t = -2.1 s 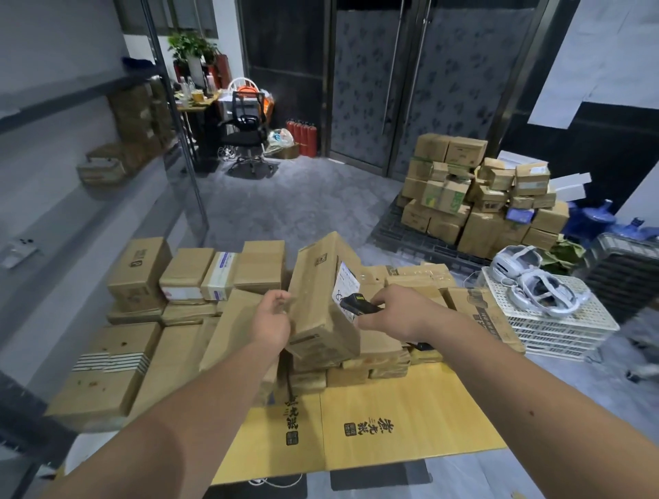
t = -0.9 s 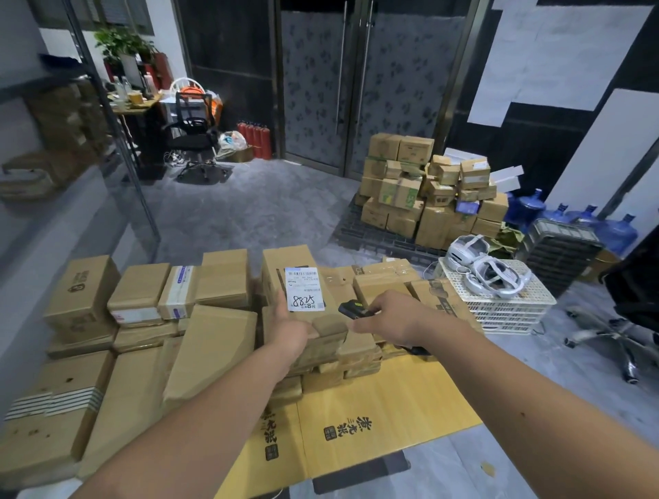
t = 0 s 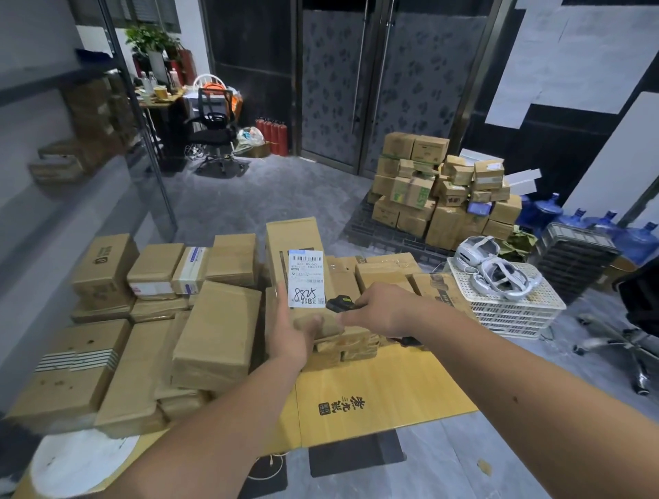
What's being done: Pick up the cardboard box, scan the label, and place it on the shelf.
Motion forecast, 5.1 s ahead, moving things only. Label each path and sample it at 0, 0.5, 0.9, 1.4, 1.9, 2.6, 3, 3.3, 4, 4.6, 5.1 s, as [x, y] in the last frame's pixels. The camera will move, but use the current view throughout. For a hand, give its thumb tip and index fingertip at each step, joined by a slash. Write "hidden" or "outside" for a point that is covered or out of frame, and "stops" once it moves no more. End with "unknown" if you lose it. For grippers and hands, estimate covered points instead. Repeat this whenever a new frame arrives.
tall cardboard box with label marked 8825: [302, 278] [303, 277] [303, 276] [304, 277] [284, 253] outside hidden hidden hidden hidden hidden
black handheld barcode scanner: [341, 305] [352, 329] [357, 332] [363, 340] [335, 308] outside hidden hidden hidden hidden hidden
left hand: [321, 321]/[292, 282] [319, 320]/[282, 280] [317, 316]/[279, 280] [320, 318]/[279, 281] [301, 302]/[257, 262] outside unknown
right hand: [338, 313]/[366, 325] [354, 338]/[377, 345] [358, 342]/[380, 348] [365, 350]/[387, 353] [336, 324]/[366, 323] outside unknown

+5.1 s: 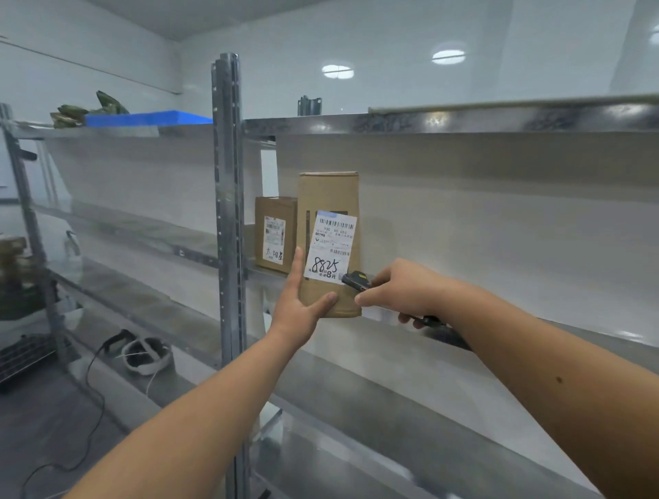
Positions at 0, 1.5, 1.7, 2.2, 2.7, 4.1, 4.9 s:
tall cardboard box with label marked 8825: [328, 244] [307, 227] [308, 226] [310, 225] [310, 224] hidden hidden
black handheld barcode scanner: [357, 281] [322, 275] [322, 273] [323, 274] [335, 297] hidden hidden
left hand: [341, 294]/[302, 245] [308, 269]/[291, 233] [308, 268]/[292, 233] [309, 268]/[294, 236] [329, 290]/[332, 275] unknown
right hand: [356, 298]/[370, 300] [311, 285]/[334, 294] [310, 283]/[334, 293] [313, 284]/[336, 292] [327, 307]/[348, 316] unknown

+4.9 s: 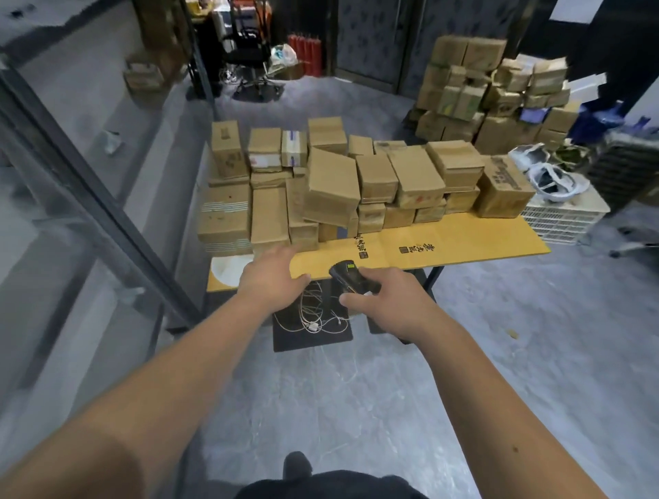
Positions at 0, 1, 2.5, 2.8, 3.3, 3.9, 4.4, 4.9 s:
cardboard box with white label and small red-edged sticker: [331, 187] [335, 172] [265, 179] [260, 179] [254, 186] [240, 187] [237, 177] [238, 177]
black handheld barcode scanner: [349, 277] [373, 173] [289, 165] [282, 172] [275, 172] [255, 174] [249, 177] [246, 177]
left hand: [309, 274]/[300, 243] [352, 199]/[336, 167] [238, 180]/[241, 181] [250, 181]/[238, 182] [233, 191]/[229, 182] [208, 182]/[194, 188] [218, 169]/[202, 180] [233, 194]/[206, 174]
right hand: [343, 294]/[347, 286] [370, 179]/[371, 179] [284, 172]/[292, 175] [276, 176]/[285, 177] [269, 179]/[279, 182] [248, 181]/[259, 182] [241, 181]/[254, 183] [239, 184]/[248, 186]

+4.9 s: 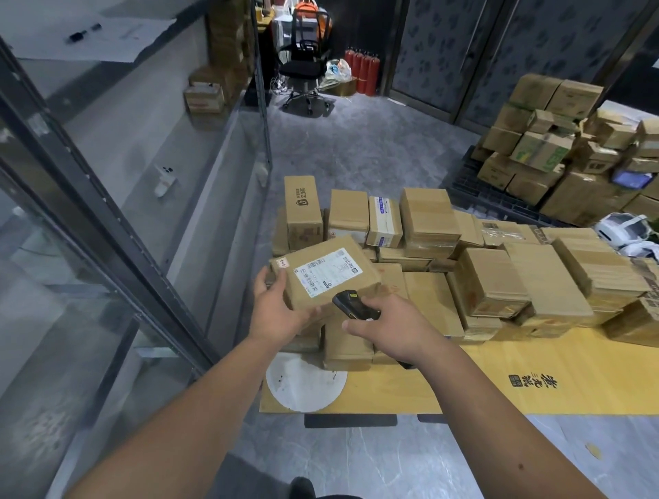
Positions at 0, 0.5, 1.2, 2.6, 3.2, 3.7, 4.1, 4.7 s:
cardboard box with white label and small red-edged sticker: [325, 278] [314, 287] [314, 279] [325, 282] [339, 287] [320, 268] [269, 313] hidden
black handheld barcode scanner: [352, 306] [351, 309] [362, 309] [377, 301] [401, 331] [370, 312] [339, 361] hidden
left hand: [319, 306]/[283, 267] [266, 283]/[263, 279] [310, 288]/[274, 262] [333, 314]/[305, 291] [341, 323]/[303, 295] [327, 309]/[287, 282] [300, 362]/[240, 339] unknown
right hand: [344, 320]/[351, 317] [342, 325]/[353, 321] [354, 323]/[364, 315] [374, 312]/[400, 320] [399, 338]/[432, 342] [374, 331]/[383, 327] [363, 379]/[364, 369] unknown

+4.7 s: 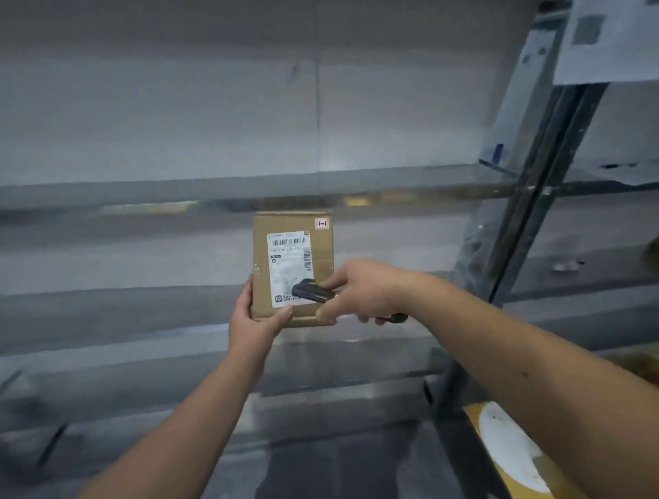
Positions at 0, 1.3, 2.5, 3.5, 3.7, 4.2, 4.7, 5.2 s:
cardboard box with white label and small red-edged sticker: [293, 269] outside outside outside outside hidden hidden hidden
black handheld barcode scanner: [311, 291] outside outside outside outside [162, 362] outside outside
left hand: [298, 310]/[261, 276] outside outside outside [44, 266]/[50, 252] [212, 351]/[235, 320] [399, 489]/[432, 439] outside
right hand: [320, 315]/[323, 309] outside outside outside outside [129, 381]/[169, 371] outside outside

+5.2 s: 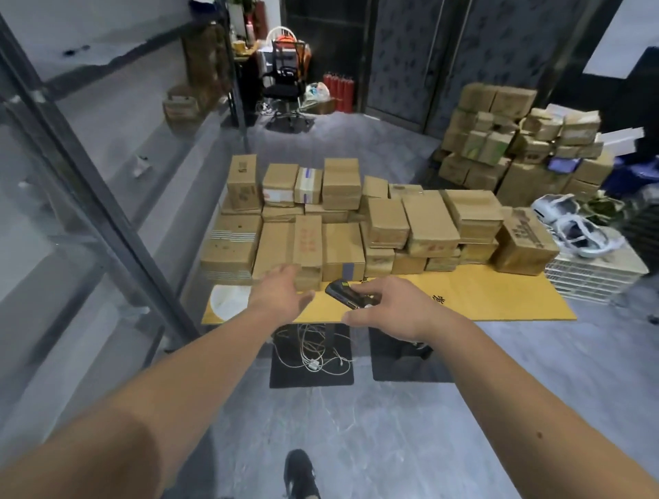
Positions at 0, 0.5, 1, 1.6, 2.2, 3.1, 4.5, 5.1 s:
small cardboard box with white label and red stamp: [387, 222] [387, 222] [385, 221] [381, 221] [322, 229] [291, 230] [308, 239] [307, 235]
black handheld barcode scanner: [345, 294] [357, 238] [395, 212] [418, 207] [372, 226] [320, 225] stops
left hand: [313, 290]/[297, 263] [331, 253]/[317, 235] [376, 230]/[372, 205] [404, 224]/[388, 204] [347, 233]/[325, 211] [271, 221]/[270, 212] [293, 221]/[270, 228] [292, 219]/[271, 229]
right hand: [343, 313]/[342, 293] [356, 248]/[355, 241] [394, 219]/[393, 217] [418, 212]/[417, 212] [373, 233]/[370, 215] [316, 229]/[324, 218] [310, 229]/[321, 223] [313, 232]/[324, 224]

